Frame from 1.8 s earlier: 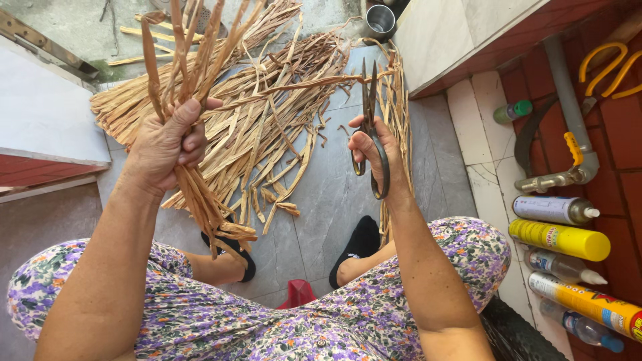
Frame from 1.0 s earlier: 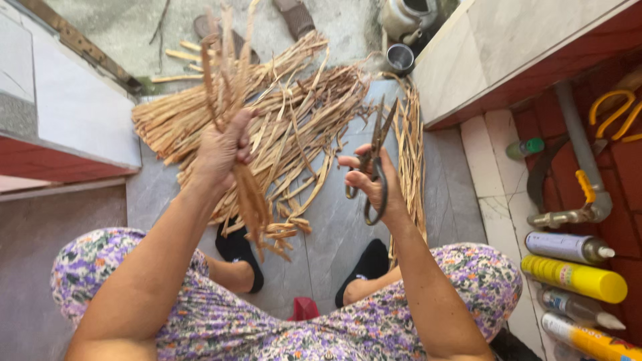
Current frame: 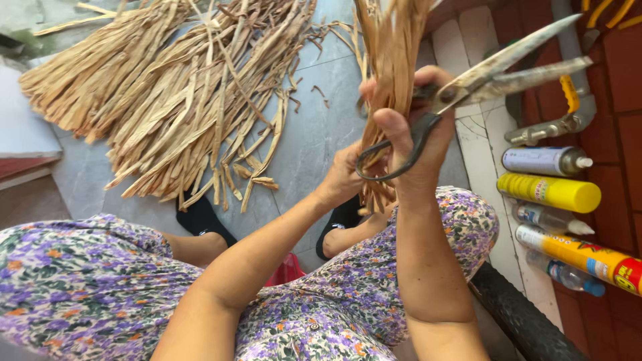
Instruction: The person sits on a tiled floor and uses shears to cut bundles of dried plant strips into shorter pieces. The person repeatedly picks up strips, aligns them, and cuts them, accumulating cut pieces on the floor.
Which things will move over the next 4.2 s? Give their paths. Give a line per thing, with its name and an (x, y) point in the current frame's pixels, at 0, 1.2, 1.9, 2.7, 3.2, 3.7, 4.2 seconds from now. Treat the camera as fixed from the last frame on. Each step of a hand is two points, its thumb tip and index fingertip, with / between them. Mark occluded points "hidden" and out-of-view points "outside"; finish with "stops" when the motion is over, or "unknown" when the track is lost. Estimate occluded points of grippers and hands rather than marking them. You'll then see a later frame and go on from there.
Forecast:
dark metal shears: (448, 96) (541, 107) (471, 95) (483, 94) (453, 110) (298, 171) (284, 173)
bunch of dried plant strips: hidden hidden hidden (262, 117) (209, 121) (211, 130) (209, 134)
left hand: (387, 164)/(388, 145) (331, 142)/(323, 124) (218, 139)/(209, 120) (258, 151)/(252, 144) (226, 119)/(227, 103) (212, 101)/(219, 90) (211, 83)/(204, 71)
right hand: (386, 107)/(422, 73) (540, 115)/(534, 98) (464, 98)/(460, 86) (471, 100)/(462, 90) (428, 108)/(427, 95) (264, 198)/(270, 168) (251, 195)/(256, 177)

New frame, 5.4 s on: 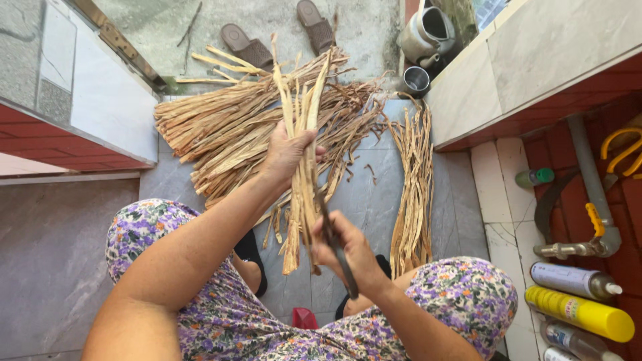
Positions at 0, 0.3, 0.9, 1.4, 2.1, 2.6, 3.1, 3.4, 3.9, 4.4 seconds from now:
dark metal shears: (331, 237) (352, 208) (312, 231) (323, 234) (357, 155) (405, 156) (404, 169) (411, 168) (394, 187) (433, 172)
bunch of dried plant strips: (301, 155) (298, 156) (296, 171) (263, 156) (267, 140) (274, 125) (299, 132) (293, 133) (294, 141) (294, 125)
left hand: (312, 131)/(306, 123) (309, 128)/(300, 125) (309, 127)/(303, 123) (279, 90)/(277, 94) (293, 116)/(305, 117) (295, 124)/(296, 123) (299, 142)/(308, 123) (291, 138)/(301, 114) (297, 140)/(320, 126) (282, 133)/(299, 114)
right hand: (314, 247)/(317, 234) (323, 217)/(336, 198) (289, 246)/(301, 219) (299, 234)/(306, 215) (348, 148)/(345, 152) (387, 178)/(396, 146) (386, 188)/(395, 157) (392, 187)/(400, 161) (390, 219)/(397, 180) (412, 194)/(423, 161)

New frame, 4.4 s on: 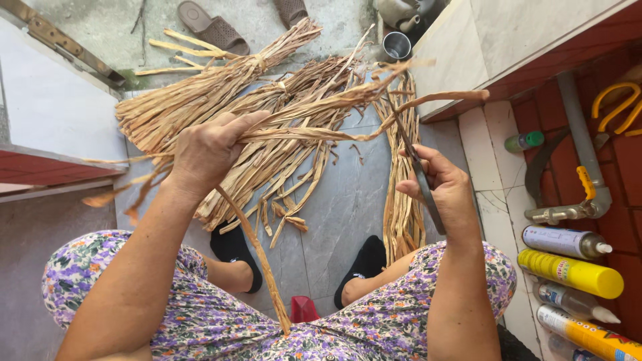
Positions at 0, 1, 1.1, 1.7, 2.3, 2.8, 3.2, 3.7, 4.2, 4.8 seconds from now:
dark metal shears: (415, 162) (410, 144) (421, 146) (394, 142) (414, 145) (405, 150) (398, 150) (397, 150) (396, 150) (409, 143)
bunch of dried plant strips: (261, 126) (255, 123) (253, 122) (267, 132) (244, 111) (252, 125) (257, 128) (263, 136) (257, 130) (251, 123)
left hand: (249, 136)/(265, 114) (246, 138)/(258, 117) (243, 137)/(248, 115) (244, 145)/(263, 118) (212, 129)/(224, 104) (226, 138)/(246, 109) (234, 141)/(253, 114) (237, 152)/(258, 124) (234, 148)/(253, 119) (225, 137)/(242, 109)
right hand: (395, 188)/(404, 151) (393, 169)/(396, 148) (397, 166)/(402, 144) (372, 170)/(399, 135) (391, 162)/(401, 143) (382, 171)/(395, 140) (376, 171)/(389, 143) (375, 169)/(388, 145) (373, 166)/(383, 147) (389, 157)/(394, 146)

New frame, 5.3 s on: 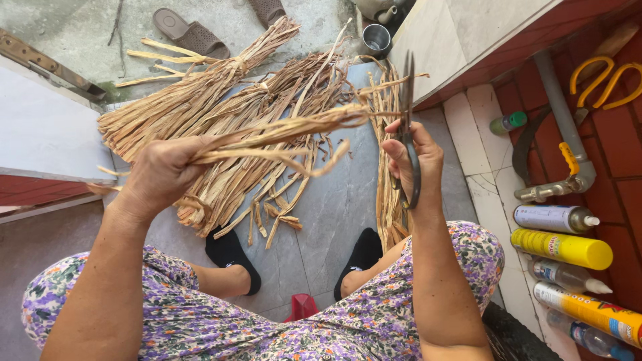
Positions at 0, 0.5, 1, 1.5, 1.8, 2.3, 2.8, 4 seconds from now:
dark metal shears: (406, 130) (382, 148) (296, 181) (408, 142) (524, 146) (611, 176) (556, 167) (454, 130)
bunch of dried plant strips: (231, 142) (198, 138) (264, 144) (394, 121) (383, 140) (390, 151) hidden hidden
left hand: (215, 160)/(227, 134) (212, 125)/(218, 135) (248, 107)/(274, 110) (368, 233)/(364, 192) (394, 166)/(394, 157) (413, 204)/(396, 196) (362, 186)/(358, 173) (290, 199)/(282, 188)
right hand: (384, 140)/(388, 132) (353, 164)/(366, 139) (262, 196)/(281, 168) (369, 146)/(387, 132) (480, 131)/(510, 125) (593, 174)/(599, 162) (539, 166)/(541, 154) (428, 130)/(436, 121)

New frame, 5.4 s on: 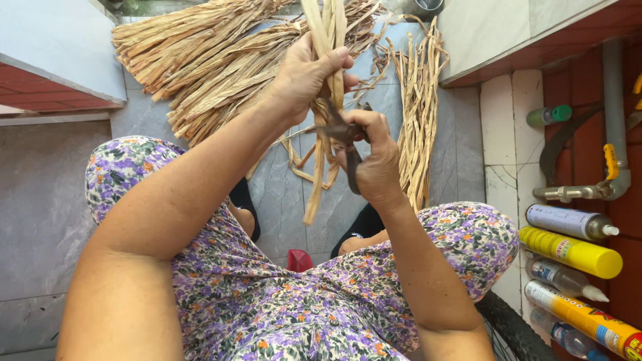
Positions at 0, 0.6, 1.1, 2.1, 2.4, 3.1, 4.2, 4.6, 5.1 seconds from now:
dark metal shears: (343, 135) (376, 112) (345, 146) (360, 115) (353, 115) (355, 114) (409, 97) (417, 96) (373, 106)
bunch of dried plant strips: (329, 80) (325, 76) (305, 78) (317, 74) (320, 77) (327, 85) (399, 77) (407, 71) (358, 76)
left hand: (343, 50)/(338, 40) (336, 39)/(334, 33) (305, 14)/(306, 19) (312, 1)/(312, 11) (314, 2)/(315, 15) (332, 18)/(333, 12) (359, 139)/(354, 132) (331, 74)/(330, 78) (344, 80)/(342, 77)
right hand: (335, 144)/(350, 120) (343, 122)/(359, 106) (331, 158)/(333, 143) (332, 137)/(343, 115) (318, 141)/(336, 111) (325, 140)/(331, 108) (382, 98)/(386, 84) (390, 98)/(390, 94) (346, 111)/(353, 94)

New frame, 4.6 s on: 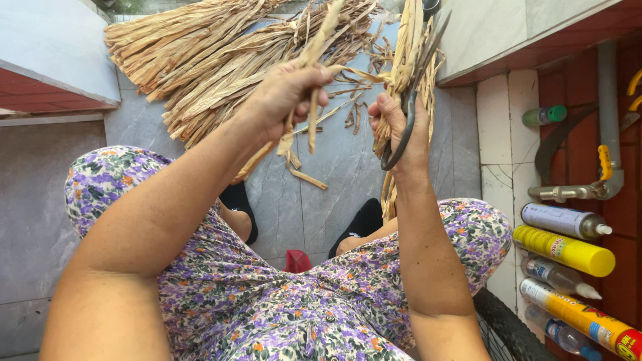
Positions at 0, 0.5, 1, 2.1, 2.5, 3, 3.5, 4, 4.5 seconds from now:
dark metal shears: (411, 95) (368, 106) (354, 109) (336, 133) (329, 137) (289, 195) (277, 222) (359, 142) (352, 119)
bunch of dried plant strips: (401, 70) (352, 76) (333, 71) (311, 84) (313, 79) (257, 78) (252, 72) (240, 59) (302, 87)
left hand: (325, 74)/(324, 78) (338, 79)/(336, 77) (331, 54)/(331, 64) (307, 34)/(298, 47) (319, 53)/(322, 66) outside outside/(272, 24) (260, 15)/(266, 42) (321, 87)/(312, 86)
right hand: (384, 97)/(384, 94) (340, 111)/(348, 94) (319, 124)/(336, 107) (309, 142)/(313, 147) (305, 149)/(308, 136) (283, 204)/(289, 188) (284, 236)/(287, 222) (337, 157)/(353, 127) (333, 139)/(359, 105)

